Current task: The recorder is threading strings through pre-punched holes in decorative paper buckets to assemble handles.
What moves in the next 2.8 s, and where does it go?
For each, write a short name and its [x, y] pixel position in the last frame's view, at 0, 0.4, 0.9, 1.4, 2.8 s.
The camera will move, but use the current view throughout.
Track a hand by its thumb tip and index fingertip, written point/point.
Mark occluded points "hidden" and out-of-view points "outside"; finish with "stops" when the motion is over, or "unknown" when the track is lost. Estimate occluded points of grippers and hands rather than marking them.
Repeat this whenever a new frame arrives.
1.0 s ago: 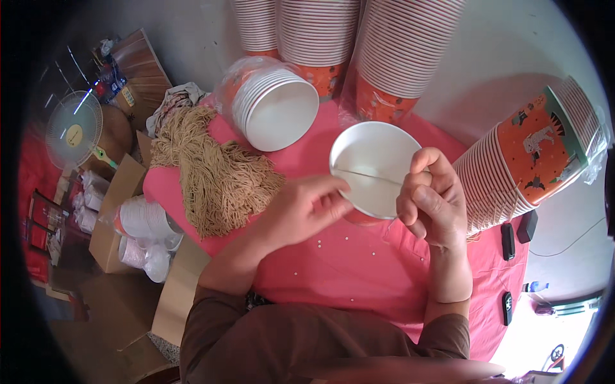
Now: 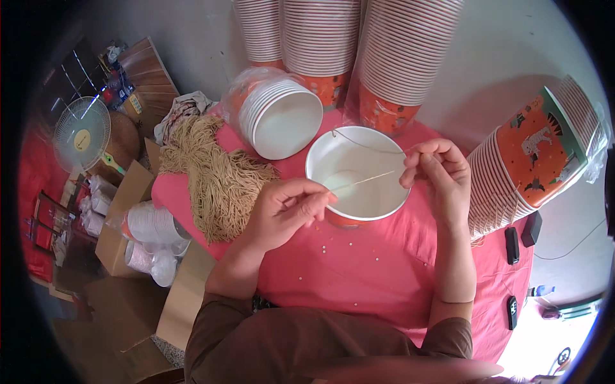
orange paper bucket with white interior: [357, 177] [357, 177] [357, 177] [368, 166] [396, 170]
tan handle string: [392, 154] [324, 180] [334, 185] [362, 167] [398, 161]
left hand: [323, 197]/[332, 201] [353, 222]/[354, 217] [355, 227]/[354, 226] [353, 212]/[350, 199] [351, 226]/[361, 217]
right hand: [426, 155]/[418, 147] [365, 241]/[354, 195] [375, 221]/[371, 214] [392, 196]/[393, 191] [384, 224]/[386, 222]

